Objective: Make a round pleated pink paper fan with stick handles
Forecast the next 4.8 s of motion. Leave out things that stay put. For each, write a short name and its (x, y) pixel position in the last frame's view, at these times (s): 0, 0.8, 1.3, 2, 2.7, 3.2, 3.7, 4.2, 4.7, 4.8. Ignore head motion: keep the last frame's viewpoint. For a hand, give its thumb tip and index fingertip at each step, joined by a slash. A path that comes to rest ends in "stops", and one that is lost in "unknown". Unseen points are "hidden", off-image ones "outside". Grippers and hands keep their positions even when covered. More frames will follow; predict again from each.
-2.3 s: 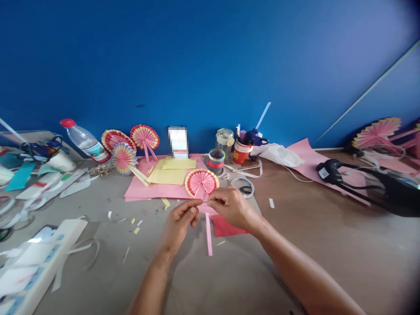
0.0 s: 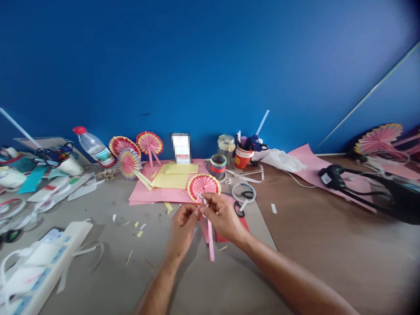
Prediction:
pink paper stick handle: (203, 223) (196, 210) stops
left hand: (199, 209)/(198, 212) (192, 207)/(192, 209) (193, 210)/(194, 209) (194, 210)/(196, 210) (195, 209)/(197, 210) (195, 212)/(197, 210) (194, 211)/(197, 213) (193, 211)/(196, 212) (192, 214)/(195, 213) (190, 213)/(194, 213)
right hand: (203, 206)/(200, 198) (196, 209)/(198, 216) (196, 209)/(198, 215) (197, 209)/(198, 213) (196, 208)/(198, 213) (198, 210)/(199, 215) (197, 210)/(199, 218) (196, 212)/(195, 217) (197, 214)/(196, 210) (197, 214)/(197, 212)

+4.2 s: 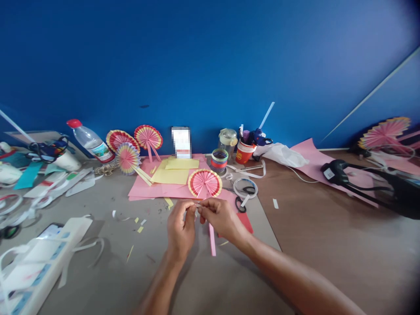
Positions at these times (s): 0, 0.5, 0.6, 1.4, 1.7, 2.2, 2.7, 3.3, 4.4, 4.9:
pink paper stick handle: (198, 207) (198, 207) (197, 208) (197, 206) (199, 208) (201, 209) (186, 203) (196, 206) (193, 226) (189, 227)
left hand: (194, 206)/(197, 208) (193, 210)/(197, 209) (192, 209)/(196, 209) (190, 208)/(193, 206) (191, 209)/(195, 208) (193, 213)/(198, 212) (172, 203)/(175, 203) (193, 202)/(194, 207) (184, 205)/(187, 213) (180, 208)/(184, 213)
right hand: (198, 207)/(196, 212) (198, 210)/(197, 206) (198, 210)/(199, 207) (207, 209)/(200, 212) (207, 211)/(202, 213) (204, 207)/(206, 212) (219, 188)/(224, 194) (201, 209)/(201, 192) (219, 214)/(204, 204) (216, 226)/(196, 222)

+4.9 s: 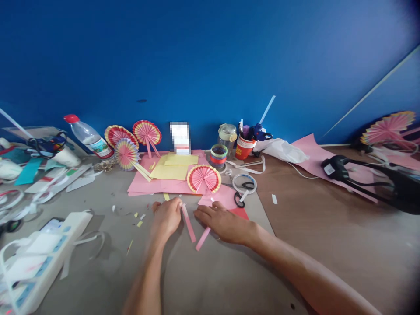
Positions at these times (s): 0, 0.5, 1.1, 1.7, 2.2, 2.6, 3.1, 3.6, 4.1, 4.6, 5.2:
pink paper stick handle: (188, 222) (185, 214) (181, 197) stops
pink paper stick handle: (205, 235) (200, 226) (196, 206) (204, 210) (199, 198) (199, 205) (200, 202) stops
left hand: (178, 204)/(183, 209) (182, 195)/(185, 195) (201, 203)/(199, 204) (208, 204)/(209, 209) (197, 197)/(198, 199) (198, 199)/(198, 201) (198, 199)/(200, 196) (200, 200)/(200, 197) (200, 201)/(200, 197) (198, 204)/(203, 199) (196, 205)/(202, 199)
right hand: (214, 221)/(194, 217) (225, 219)/(199, 208) (224, 185)/(225, 167) (207, 196)/(206, 192) (207, 196)/(205, 198) (202, 214)/(200, 179) (202, 200)/(203, 178) (201, 199)/(204, 184) stops

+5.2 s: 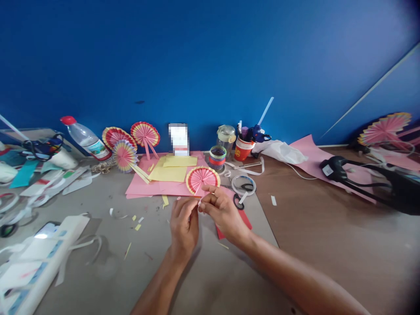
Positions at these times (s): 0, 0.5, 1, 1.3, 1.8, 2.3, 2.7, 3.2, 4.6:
pink paper stick handle: (199, 204) (199, 204) (200, 206) (201, 207) (202, 209) (202, 209) (201, 210) (201, 215) (204, 212)

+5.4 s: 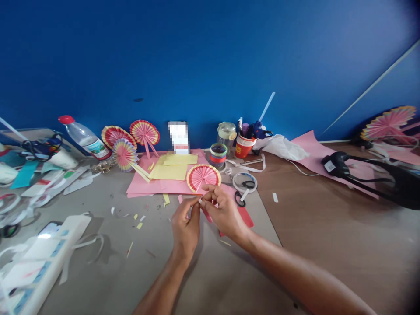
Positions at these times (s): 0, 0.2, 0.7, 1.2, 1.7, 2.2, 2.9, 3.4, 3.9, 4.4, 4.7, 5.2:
pink paper stick handle: (205, 211) (205, 211) (205, 211) (206, 212) (204, 218) (204, 215) (205, 215) (204, 215) (203, 211) (203, 200) stops

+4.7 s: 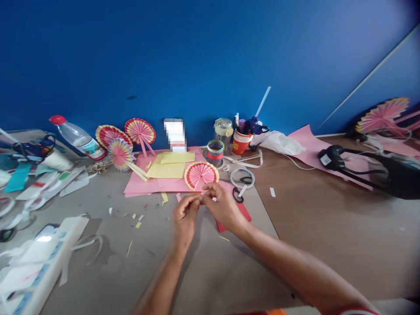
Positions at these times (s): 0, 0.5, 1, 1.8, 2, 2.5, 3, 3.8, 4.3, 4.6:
pink paper stick handle: (201, 198) (199, 200) (199, 200) (197, 197) (197, 199) (196, 198) (194, 197) (210, 208) (200, 196) (201, 197)
left hand: (199, 200)/(202, 197) (196, 197)/(199, 199) (195, 198)/(197, 200) (186, 194)/(187, 196) (187, 193)/(187, 196) (191, 195)/(193, 199) (190, 194)/(195, 198) (213, 205)/(211, 210) (203, 198)/(201, 207) (208, 202)/(205, 204)
right hand: (203, 197)/(202, 189) (202, 198)/(201, 189) (204, 199)/(201, 188) (205, 199)/(202, 191) (210, 197)/(203, 194) (197, 199)/(196, 203) (200, 202)/(201, 206) (208, 189)/(212, 196) (207, 200)/(204, 202) (206, 200)/(208, 204)

